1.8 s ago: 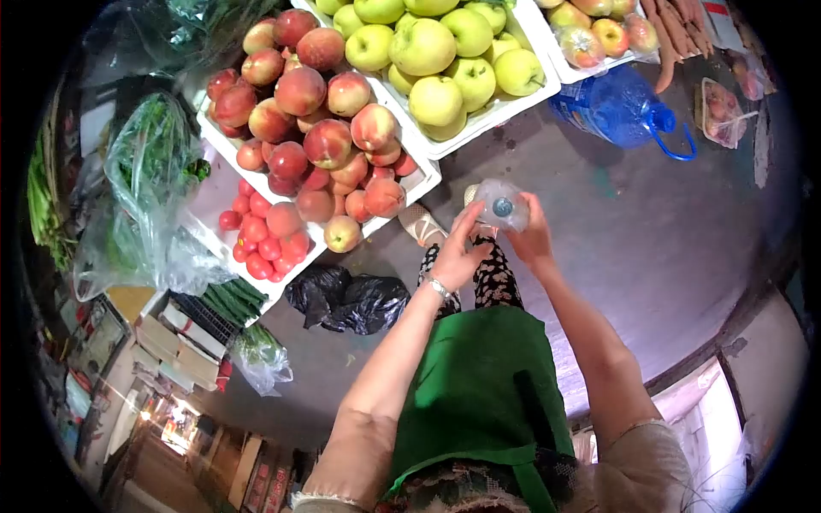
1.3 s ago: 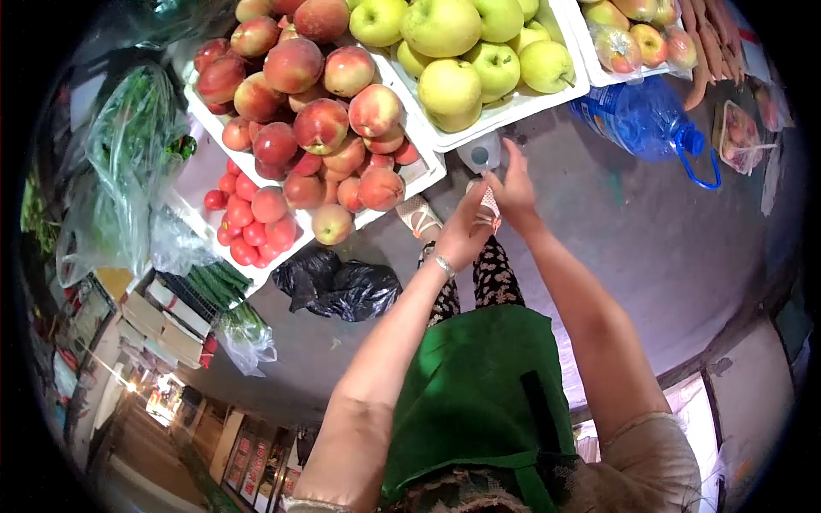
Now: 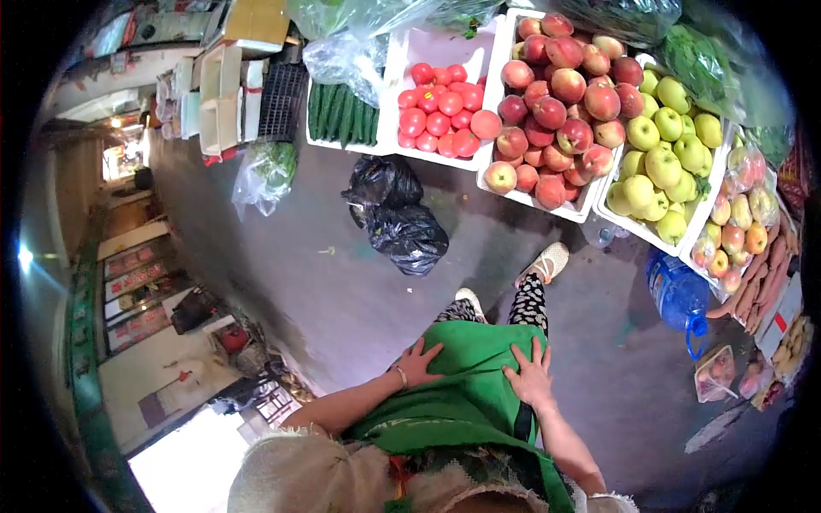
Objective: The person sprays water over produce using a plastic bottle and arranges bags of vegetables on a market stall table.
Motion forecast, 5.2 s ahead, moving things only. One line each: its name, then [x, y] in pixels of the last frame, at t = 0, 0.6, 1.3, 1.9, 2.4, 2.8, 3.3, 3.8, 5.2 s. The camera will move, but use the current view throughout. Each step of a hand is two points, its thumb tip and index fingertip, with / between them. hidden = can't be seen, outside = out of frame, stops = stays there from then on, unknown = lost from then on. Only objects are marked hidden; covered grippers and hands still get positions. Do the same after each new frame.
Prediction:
left hand: [441, 378]/[441, 342] [407, 389]/[408, 367] [356, 362]/[353, 347] [288, 341]/[294, 332] [245, 294]/[250, 285] [225, 245]/[233, 242] [218, 196]/[223, 193] [203, 123]/[207, 121] [214, 33]/[217, 25]
right hand: [505, 370]/[516, 348] [455, 389]/[462, 372] [455, 331]/[461, 326] [306, 291]/[311, 286] [317, 271]/[320, 270] [247, 192]/[252, 190] [256, 165]/[258, 164] [253, 153]/[257, 154] [266, 72]/[274, 72]

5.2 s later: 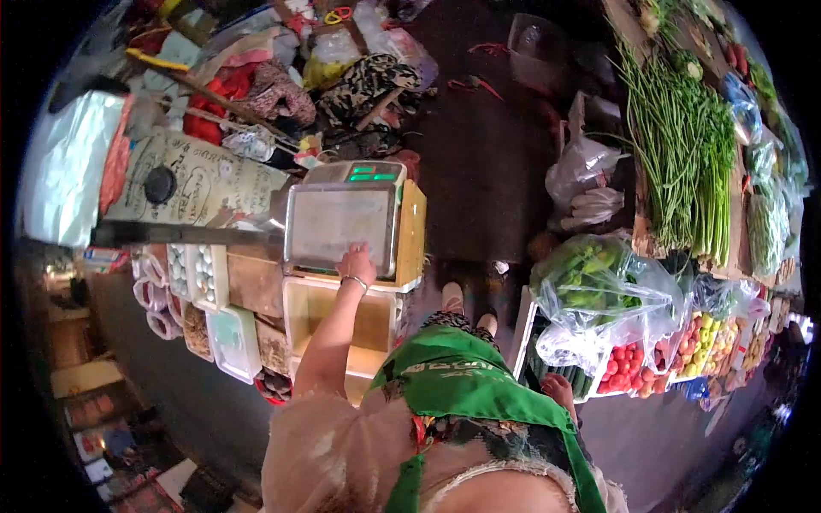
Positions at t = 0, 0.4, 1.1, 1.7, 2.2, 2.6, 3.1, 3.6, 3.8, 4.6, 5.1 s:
left hand: [368, 268]/[362, 245] [376, 268]/[366, 245] [402, 284]/[400, 261] [471, 344]/[481, 331] [458, 342]/[465, 334] [457, 333]/[462, 326] [480, 384]/[486, 374] [492, 438]/[498, 428] [497, 448]/[503, 438] [541, 476]/[539, 462] [571, 462]/[562, 448]
right hand: [548, 379]/[548, 375] [538, 388]/[535, 388] [542, 408]/[539, 404] [541, 433]/[539, 429] [492, 429]/[490, 422] [456, 435]/[453, 428] [437, 453]/[438, 446] [444, 494]/[445, 488] [447, 493]/[448, 487] outside outside/[518, 512]

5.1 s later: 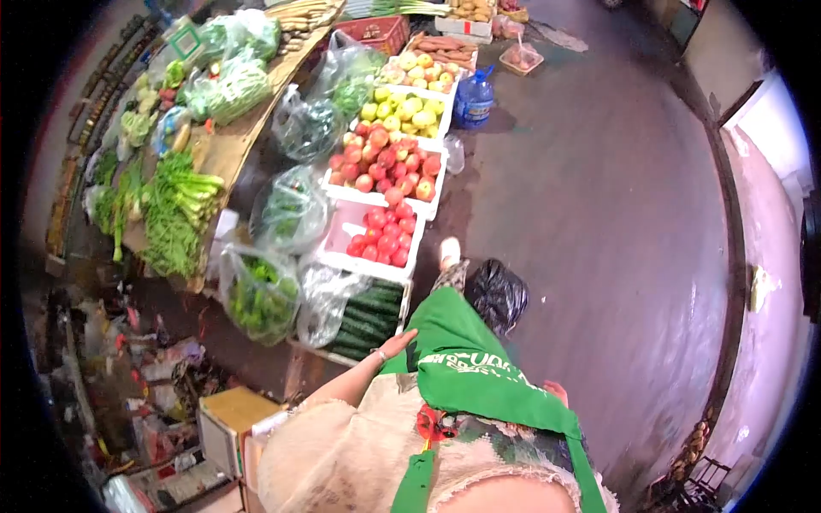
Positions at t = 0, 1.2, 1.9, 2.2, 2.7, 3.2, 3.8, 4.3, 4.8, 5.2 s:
left hand: [413, 332]/[412, 335] [437, 177]/[436, 185] [438, 161]/[442, 172] [434, 167]/[434, 178] [438, 141]/[437, 153] [345, 102]/[335, 111] [237, 134]/[229, 146] [237, 149]/[223, 152] [240, 143]/[224, 151] [240, 143]/[221, 146]
right hand: [544, 388]/[544, 383] [555, 155]/[557, 157] [491, 88]/[489, 91] [481, 86]/[480, 89] [415, 61]/[412, 64] [293, 57]/[287, 54] [277, 65]/[277, 62] [277, 66]/[276, 62] [262, 43]/[250, 32] [249, 37]/[243, 21]

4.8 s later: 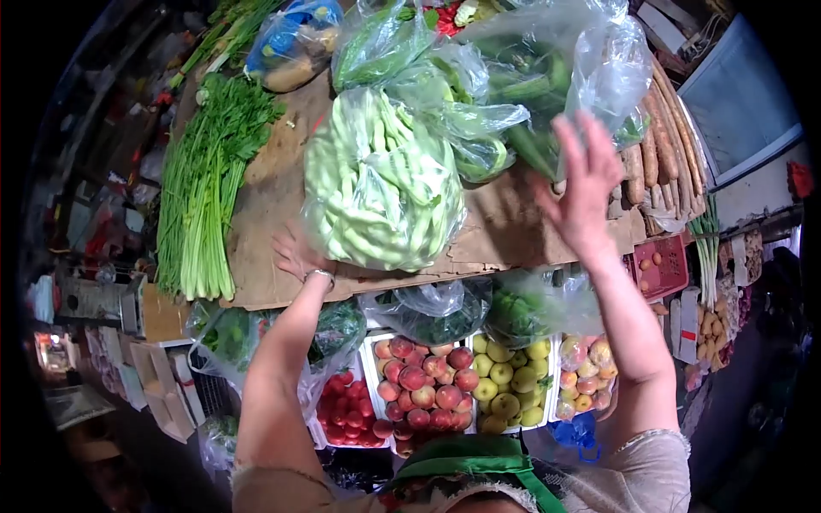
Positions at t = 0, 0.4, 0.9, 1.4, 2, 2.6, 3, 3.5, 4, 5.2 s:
clear bag of long green gourds: [564, 90] [550, 87] [541, 87] [600, 209] [398, 101] [258, 181] [251, 183] stops
clear bag of flat green beans: [467, 118] [467, 118] [467, 118] [467, 118] [467, 118] [467, 118] [449, 102] [485, 118] [586, 234] [262, 191]
left hand: [319, 236]/[285, 224] [318, 238]/[284, 218] [326, 235]/[286, 219] [325, 233]/[286, 220] [313, 225]/[285, 219] [340, 236]/[322, 219] [334, 238]/[317, 222] stops
right hand: [546, 174]/[565, 119] [562, 83]/[602, 29] [565, 55]/[565, 56] [677, 110]/[658, 95] unknown

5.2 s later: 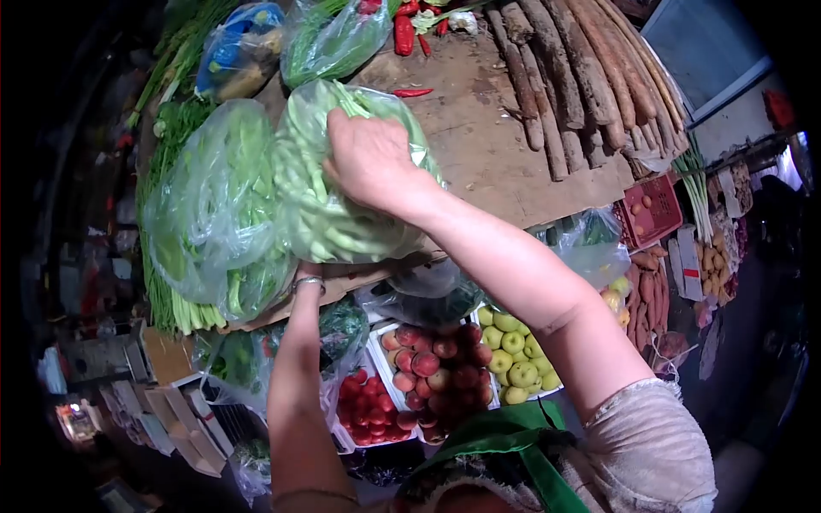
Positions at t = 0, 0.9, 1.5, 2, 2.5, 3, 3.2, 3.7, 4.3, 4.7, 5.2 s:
clear bag of pale green beans: [349, 177] [502, 113] [504, 112] [503, 113] [501, 113] [512, 115] [515, 116] [506, 111] stops
right hand: [334, 156]/[349, 136] [527, 75]/[527, 60] [549, 84]/[541, 81] [547, 90]/[536, 74] [534, 91]/[535, 83] [551, 67]/[547, 66] [563, 26]/[555, 14] [523, 41]/[518, 36] [514, 75]/[519, 71] [531, 32]/[528, 20] [536, 70]/[528, 70]

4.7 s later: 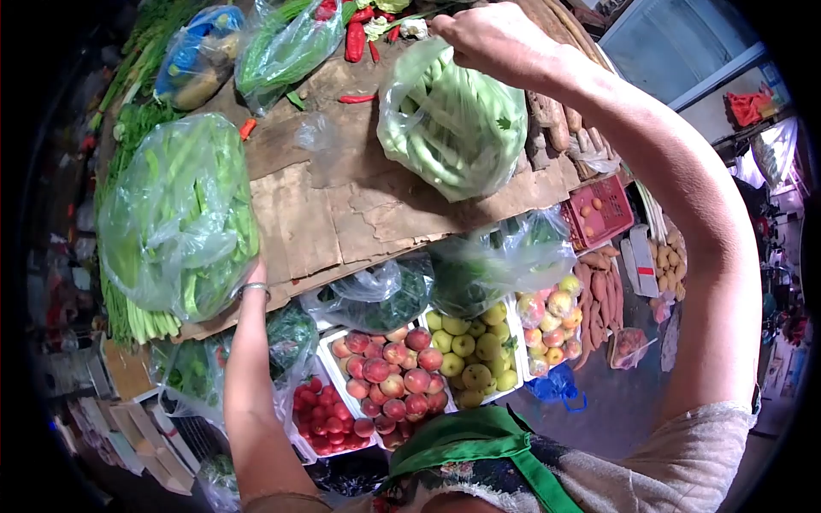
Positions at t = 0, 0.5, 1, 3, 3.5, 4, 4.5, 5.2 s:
clear bag of pale green beans: [452, 119] [447, 123] [442, 120] [402, 159] stops
right hand: [469, 37]/[467, 25] [474, 74]/[467, 75] [451, 94]/[448, 86] [456, 221]/[446, 211] [456, 211]/[449, 199] [472, 202]/[462, 197] [474, 205]/[462, 211] [448, 196]/[445, 193]

